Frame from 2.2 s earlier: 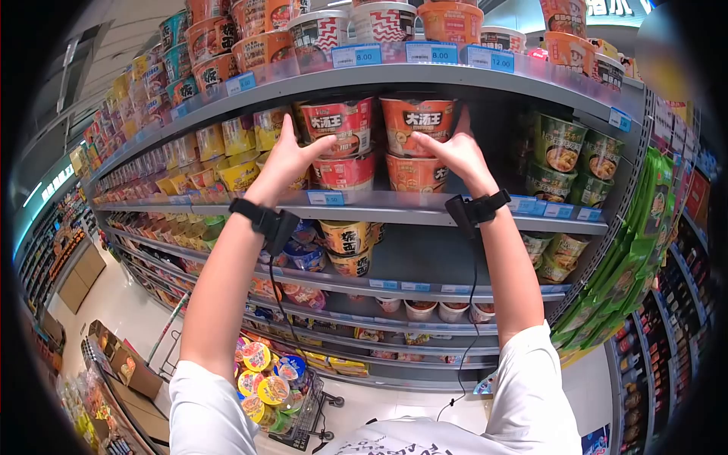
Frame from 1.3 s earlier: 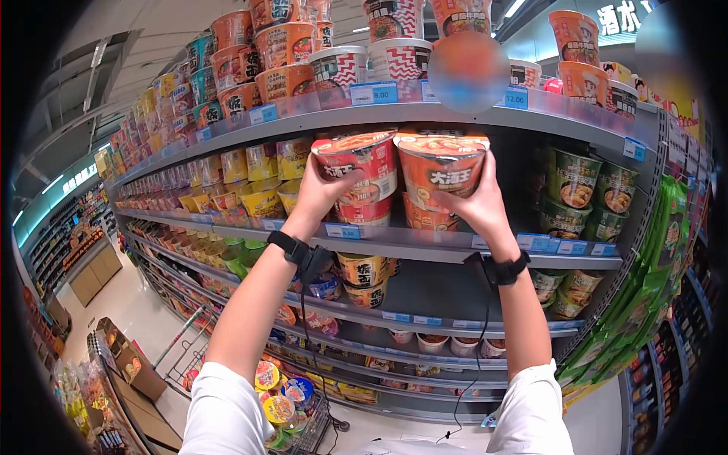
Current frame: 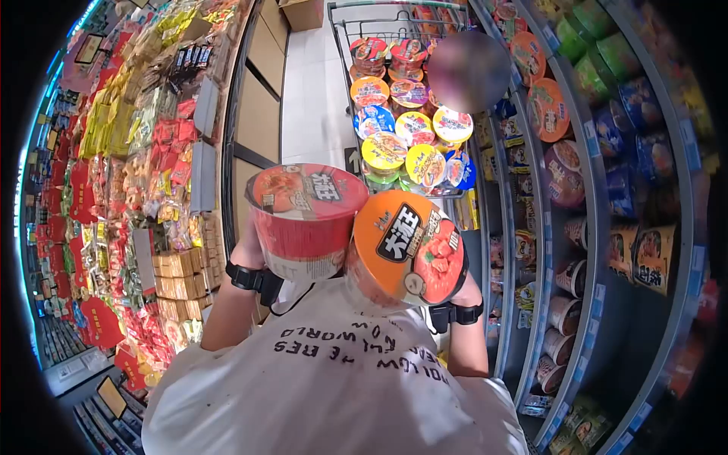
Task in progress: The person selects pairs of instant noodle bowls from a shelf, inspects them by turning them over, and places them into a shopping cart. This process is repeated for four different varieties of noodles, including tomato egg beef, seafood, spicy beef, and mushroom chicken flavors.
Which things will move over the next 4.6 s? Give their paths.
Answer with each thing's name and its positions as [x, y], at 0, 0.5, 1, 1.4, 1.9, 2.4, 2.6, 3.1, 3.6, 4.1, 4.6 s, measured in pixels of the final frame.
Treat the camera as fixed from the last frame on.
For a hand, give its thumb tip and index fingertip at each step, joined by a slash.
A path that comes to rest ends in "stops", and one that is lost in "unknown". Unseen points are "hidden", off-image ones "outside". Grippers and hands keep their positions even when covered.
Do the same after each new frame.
red instant noodle bowl: [305, 220] [235, 119] [210, 98] [217, 83] [269, 36] [332, 20] [344, 11] outside outside outside outside
orange instant noodle bowl: [404, 253] [283, 135] [267, 110] [270, 83] [313, 42] [352, 35] [350, 29] [338, 30] [329, 22] stops
left hand: [254, 192]/[290, 186] [207, 113]/[232, 109] [187, 97]/[212, 91] [192, 85]/[214, 79] [251, 26]/[272, 29] [326, 2]/[340, 9] outside outside outside outside outside
right hand: [425, 273]/[425, 230] [276, 163]/[309, 138] [275, 103]/[277, 105] [283, 70]/[281, 78] [336, 35]/[332, 42] [359, 40]/[377, 52] [340, 26]/[370, 47] [330, 33]/[352, 42] [306, 21]/[340, 40] [336, 28]/[352, 37] [322, 26]/[341, 35]

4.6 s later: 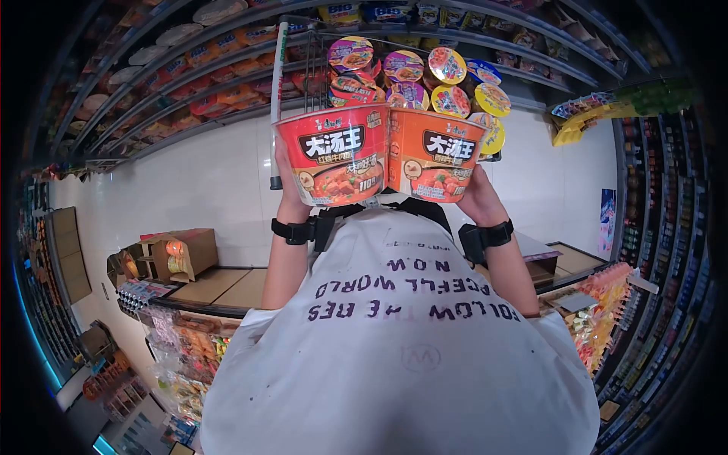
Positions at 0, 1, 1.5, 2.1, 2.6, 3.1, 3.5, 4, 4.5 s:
red instant noodle bowl: [336, 154] [317, 174] [337, 163] [308, 178] [328, 168] [326, 172] [326, 176] [325, 162] [325, 150]
orange instant noodle bowl: [436, 156] [423, 166] [443, 161] [434, 180] [443, 182] [439, 174] [442, 172] [443, 167] [435, 160]
left hand: [276, 135]/[314, 122] [247, 164]/[295, 138] [262, 155]/[298, 137] [248, 177]/[301, 151] [268, 172]/[314, 149] [257, 170]/[307, 141] [275, 160]/[320, 139] unknown
right hand: [479, 163]/[446, 147] [467, 185]/[432, 163] [482, 183]/[443, 156] [461, 196]/[443, 170] [491, 196]/[452, 167] [488, 193]/[446, 165] [493, 188]/[442, 167] [481, 182]/[437, 162] [483, 178]/[440, 156]

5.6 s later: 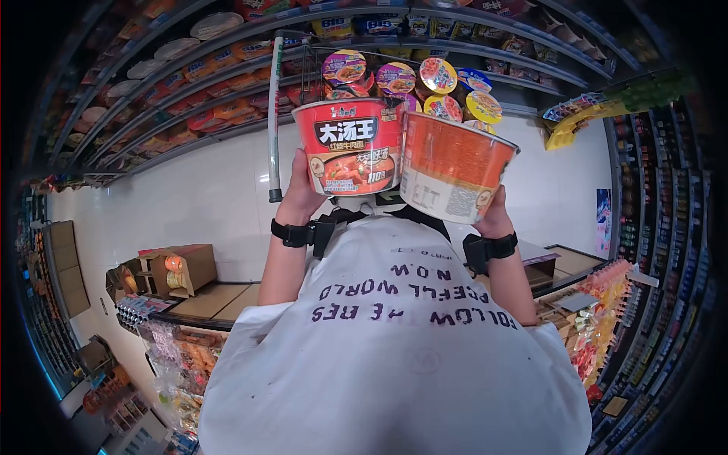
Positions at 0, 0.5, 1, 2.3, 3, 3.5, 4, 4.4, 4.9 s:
red instant noodle bowl: [348, 147] [336, 152] [338, 182] [441, 107] [435, 122] [409, 108] [400, 97] [407, 96] [407, 96]
orange instant noodle bowl: [454, 168] [437, 159] [438, 169] [534, 124] [425, 54] [397, 58] [400, 50] stops
left hand: [294, 148]/[338, 134] [285, 158]/[329, 141] [258, 188]/[320, 165] [385, 122]/[434, 114] [427, 150]/[395, 140] [424, 136]/[376, 129] [413, 130]/[374, 120] [362, 121]/[351, 107] [281, 118]/[274, 122]
right hand: [502, 188]/[460, 164] [474, 166]/[455, 155] [478, 175]/[437, 161] [543, 134]/[508, 127] [418, 71]/[418, 53] [413, 81]/[415, 62] [427, 106]/[423, 100] [426, 150]/[419, 143] [431, 180]/[431, 167]

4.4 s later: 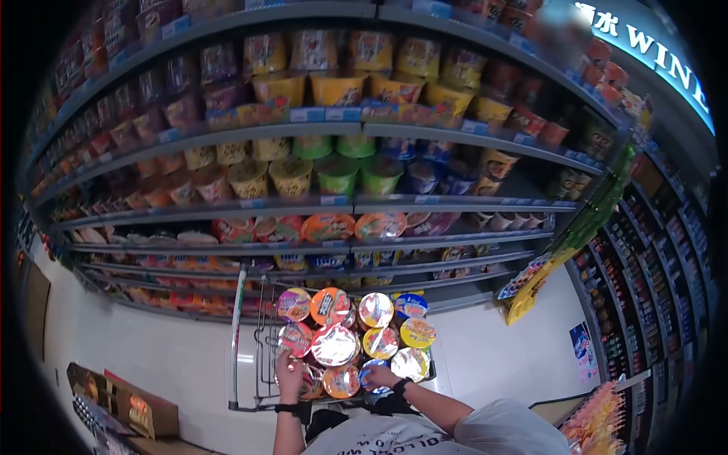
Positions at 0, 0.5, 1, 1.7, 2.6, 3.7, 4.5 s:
wire shopping cart: [339, 345] [338, 343] [349, 349] [392, 352] [444, 347] [470, 331] [470, 331]
yellow instant noodle bowl: [497, 165] [497, 165] [497, 165] [497, 165] [497, 165] [497, 165] [518, 297]
left hand: [300, 364]/[292, 352] [242, 345]/[236, 346] [253, 351]/[250, 350] [300, 354]/[296, 355] [389, 355]/[386, 355] [498, 172]/[484, 161] [510, 298]/[504, 298]
right hand: [363, 378]/[358, 372] [369, 401]/[372, 388] [379, 406]/[385, 394] [423, 409]/[426, 397] [477, 406]/[474, 397] [522, 177]/[515, 173] [543, 298]/[527, 292]

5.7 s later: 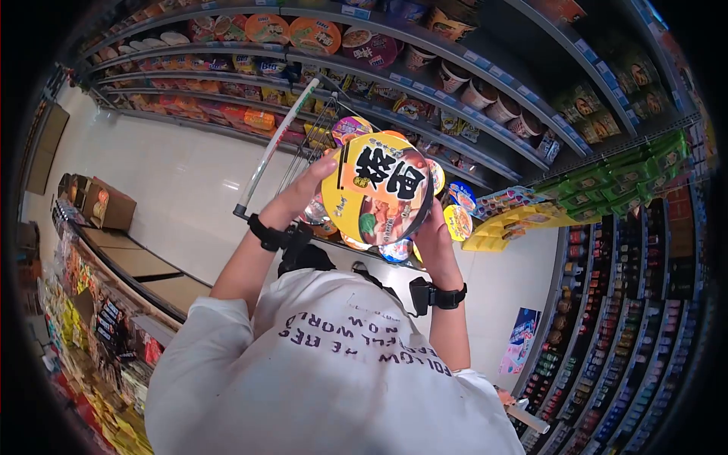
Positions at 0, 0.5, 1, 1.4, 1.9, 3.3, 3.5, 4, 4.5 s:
yellow instant noodle bowl: [378, 190] [455, 215] [470, 213] [486, 204] [477, 212] [438, 234] [440, 232] [413, 269] [420, 259]
left hand: [336, 165]/[356, 151] [466, 178]/[460, 168] [477, 184]/[468, 179] [472, 169]/[469, 181] [464, 212]/[451, 211] [427, 246]/[412, 226] [417, 250]/[401, 227] [385, 284]/[371, 260] [385, 269]/[379, 250]
right hand: [445, 224]/[420, 193] [466, 240]/[466, 214] [479, 250]/[469, 216] [494, 242]/[500, 202] [501, 225]/[479, 215] [466, 241]/[447, 227] [475, 239]/[452, 228] [456, 272]/[430, 274] [457, 261]/[435, 252]

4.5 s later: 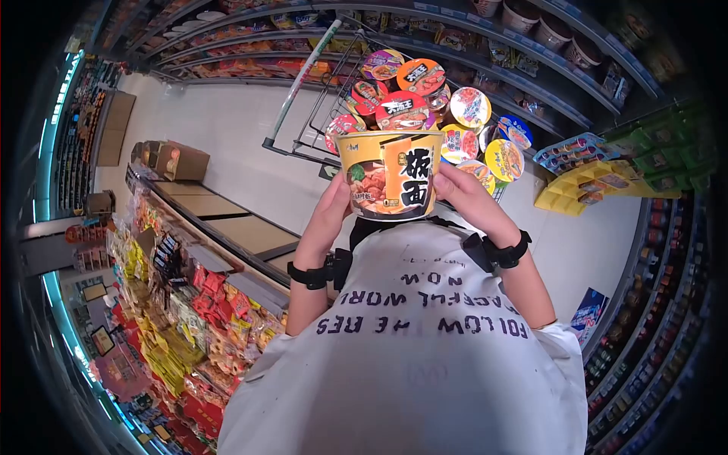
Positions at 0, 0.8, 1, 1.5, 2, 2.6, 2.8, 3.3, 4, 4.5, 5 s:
yellow instant noodle bowl: [391, 174] [376, 168] [367, 161] [297, 151] [273, 121] [261, 134] [260, 130] [262, 130] [259, 124] [259, 124] [258, 132]
left hand: [340, 181]/[355, 166] [331, 176]/[345, 159] [315, 169]/[327, 151] [259, 147]/[288, 138] [231, 130]/[252, 116] [239, 148]/[250, 121] [226, 140]/[244, 118] [225, 136]/[254, 120] [217, 140]/[245, 122] [236, 140]/[244, 117] [234, 149]/[238, 120]
right hand: [434, 179]/[419, 170] [419, 175]/[417, 155] [412, 160]/[412, 138] [312, 149]/[318, 138] [297, 114]/[305, 115] [269, 136]/[286, 122] [274, 132]/[291, 117] [275, 132]/[296, 120] [283, 124]/[291, 121] [278, 117]/[292, 115] [272, 135]/[287, 117]

